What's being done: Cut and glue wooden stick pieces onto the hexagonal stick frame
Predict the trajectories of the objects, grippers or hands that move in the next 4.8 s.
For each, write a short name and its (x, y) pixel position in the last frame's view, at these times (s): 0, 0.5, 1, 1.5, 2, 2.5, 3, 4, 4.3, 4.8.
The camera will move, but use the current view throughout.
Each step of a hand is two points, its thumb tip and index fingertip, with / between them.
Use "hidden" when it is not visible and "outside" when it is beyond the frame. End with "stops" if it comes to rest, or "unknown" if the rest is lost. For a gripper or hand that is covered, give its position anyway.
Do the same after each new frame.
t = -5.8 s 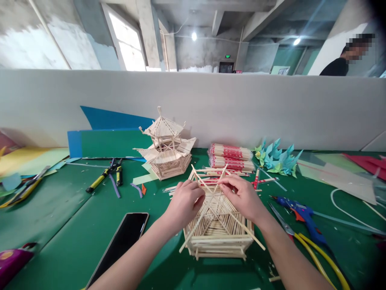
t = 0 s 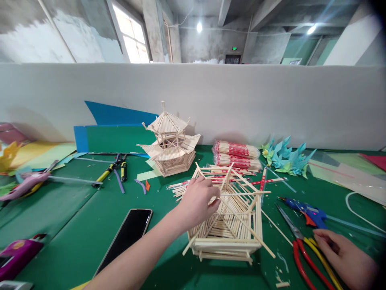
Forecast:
left hand: (219, 199)/(218, 201) (217, 195)/(219, 200) (217, 196)/(219, 201) (183, 185)/(187, 184) (191, 188)/(195, 187) (192, 188)/(196, 187) (192, 187)/(197, 189) (186, 190)/(192, 189) (187, 192)/(194, 191) (186, 194)/(192, 194)

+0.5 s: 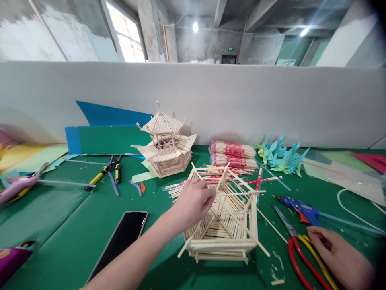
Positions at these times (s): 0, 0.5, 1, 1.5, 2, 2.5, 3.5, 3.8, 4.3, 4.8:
left hand: (213, 196)/(215, 200) (213, 198)/(215, 202) (179, 187)/(182, 186) (187, 189)/(191, 188) (187, 190)/(192, 189) (188, 188)/(193, 190) (181, 192)/(188, 191) (182, 194)/(190, 193) stops

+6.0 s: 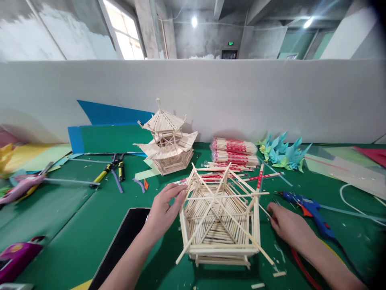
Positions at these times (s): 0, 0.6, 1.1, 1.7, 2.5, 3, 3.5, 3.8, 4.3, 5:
long wooden stick: (267, 214) (276, 203) (301, 184) (254, 169) (218, 188) (212, 185) (208, 184) (207, 183) (206, 182) (196, 189)
left hand: (185, 192)/(190, 189) (185, 193)/(190, 190) (185, 193)/(190, 190) (186, 192)/(191, 190) (191, 193)/(198, 187) (186, 188)/(191, 187) (187, 187)/(189, 186) (186, 186)/(188, 185) (184, 186)/(187, 187) (174, 208)/(177, 207)
right hand: (275, 217)/(270, 216) (278, 217)/(278, 221) (300, 194)/(291, 193) (275, 186)/(268, 183) (246, 191)/(237, 187) (235, 187)/(229, 187) (230, 185)/(225, 185) (230, 183)/(224, 183) (230, 181)/(224, 181) (227, 174)/(219, 174)

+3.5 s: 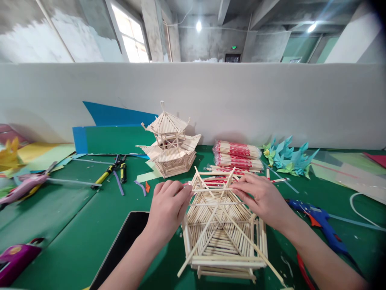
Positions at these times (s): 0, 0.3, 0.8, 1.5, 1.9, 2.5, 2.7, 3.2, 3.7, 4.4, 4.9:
long wooden stick: (212, 190) (211, 189) (210, 188) (200, 196) (199, 191) (181, 202) (181, 203) (182, 204) (182, 204) (182, 204) (220, 257)
left hand: (190, 192)/(192, 191) (190, 192)/(191, 190) (187, 191)/(189, 192) (177, 215)/(179, 214) (182, 219)/(186, 214) (171, 235)/(172, 224) (173, 237)/(174, 225) (175, 229)/(176, 222) (173, 232)/(176, 220) (158, 259)/(165, 237) (178, 261)/(195, 260)
right hand: (235, 191)/(230, 191) (235, 189)/(229, 188) (235, 187)/(229, 187) (231, 180)/(223, 179) (229, 178)/(220, 169) (240, 202)/(229, 194) (238, 202)/(228, 195) (240, 206)/(230, 200) (241, 207)/(231, 200) (282, 210)/(279, 193) (265, 259)/(253, 244)

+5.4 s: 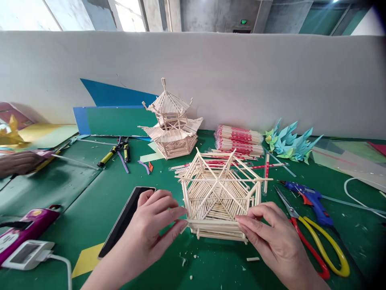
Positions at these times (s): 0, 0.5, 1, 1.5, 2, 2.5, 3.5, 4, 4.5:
left hand: (183, 221)/(191, 219) (196, 220)/(205, 222) (195, 220)/(206, 218) (196, 220)/(206, 219) (197, 222)/(207, 217) (184, 225)/(198, 220) (188, 224)/(203, 216) (186, 225)/(200, 220) (186, 224)/(200, 219)
right hand: (245, 226)/(236, 222) (247, 225)/(237, 219) (258, 227)/(252, 215) (260, 228)/(253, 218) (259, 226)/(253, 222) stops

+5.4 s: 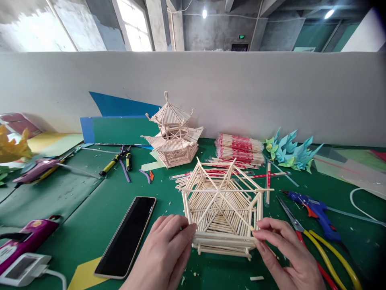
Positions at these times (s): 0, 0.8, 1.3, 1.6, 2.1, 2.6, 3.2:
hexagonal wooden stick frame: (223, 211) (223, 211) (223, 211) (223, 211) (222, 219) (222, 219) (224, 216)
right hand: (260, 243)/(255, 238) (259, 244)/(253, 236) (258, 246)/(251, 239) (256, 245)/(251, 238) (249, 243)/(244, 237) (251, 241)/(245, 238) (257, 243)/(249, 231)

